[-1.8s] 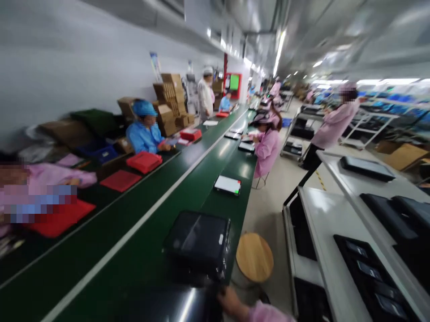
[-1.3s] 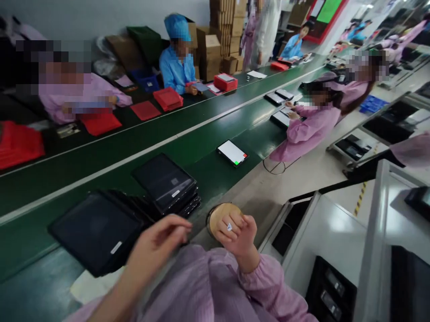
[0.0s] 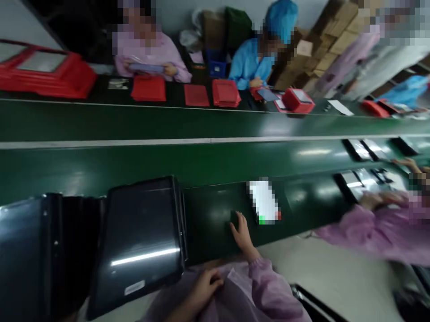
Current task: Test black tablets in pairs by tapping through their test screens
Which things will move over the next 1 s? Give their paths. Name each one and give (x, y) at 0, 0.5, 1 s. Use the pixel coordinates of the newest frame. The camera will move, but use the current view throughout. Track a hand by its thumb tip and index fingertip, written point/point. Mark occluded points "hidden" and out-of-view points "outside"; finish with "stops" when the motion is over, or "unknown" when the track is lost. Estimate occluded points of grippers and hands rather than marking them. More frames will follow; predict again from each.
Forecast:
left hand: (226, 282)/(221, 282) (170, 271)/(159, 280) outside
right hand: (227, 214)/(230, 208) (256, 185)/(256, 180) (242, 203)/(243, 197)

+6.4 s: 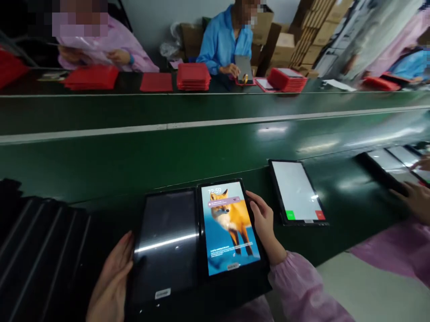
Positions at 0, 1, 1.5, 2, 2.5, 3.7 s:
black tablet: (228, 226) (229, 214) (225, 210) stops
black tablet: (166, 244) (168, 234) (169, 229) stops
right hand: (249, 201)/(244, 194) (248, 187)/(243, 174) (249, 243)/(235, 246) (242, 227)/(229, 226) (235, 240)/(227, 246) (228, 241)/(217, 244)

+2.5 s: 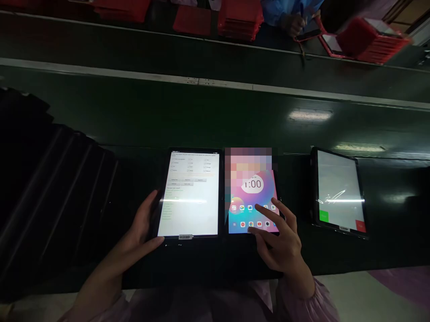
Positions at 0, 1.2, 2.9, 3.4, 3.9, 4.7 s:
left hand: (167, 231)/(155, 190) (162, 224)/(156, 195) unknown
right hand: (259, 228)/(248, 230) (252, 226)/(240, 226) (273, 184)/(260, 182) (247, 194)/(237, 193) (270, 182)/(259, 184) (209, 185)/(205, 183)

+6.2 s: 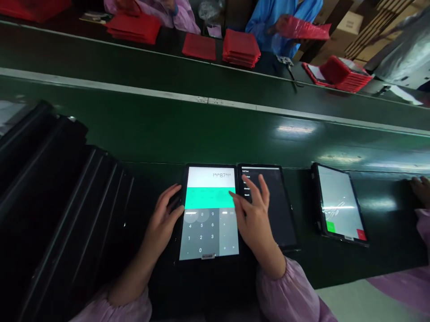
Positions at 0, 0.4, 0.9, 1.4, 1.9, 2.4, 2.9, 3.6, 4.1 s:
left hand: (182, 202)/(180, 187) (182, 185)/(184, 173) (192, 180)/(188, 163) (190, 181)/(188, 167) (185, 180)/(186, 166) (182, 184)/(185, 166) (190, 180)/(186, 164) (184, 171)/(186, 160) (191, 174)/(190, 161)
right hand: (237, 197)/(226, 192) (281, 189)/(269, 182) (307, 184)/(299, 179) (304, 184)/(293, 183) (247, 210)/(240, 199) (277, 189)/(269, 182) (256, 204)/(249, 195) (271, 186)/(263, 177) (284, 183)/(271, 177)

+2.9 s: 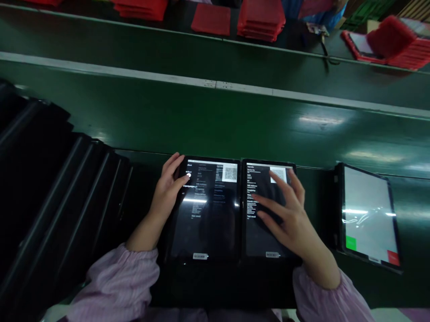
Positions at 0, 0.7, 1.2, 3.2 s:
left hand: (187, 174)/(185, 157) (182, 164)/(185, 152) (189, 167)/(189, 153) unknown
right hand: (258, 208)/(251, 196) (280, 187)/(271, 176) (296, 187)/(281, 177) unknown

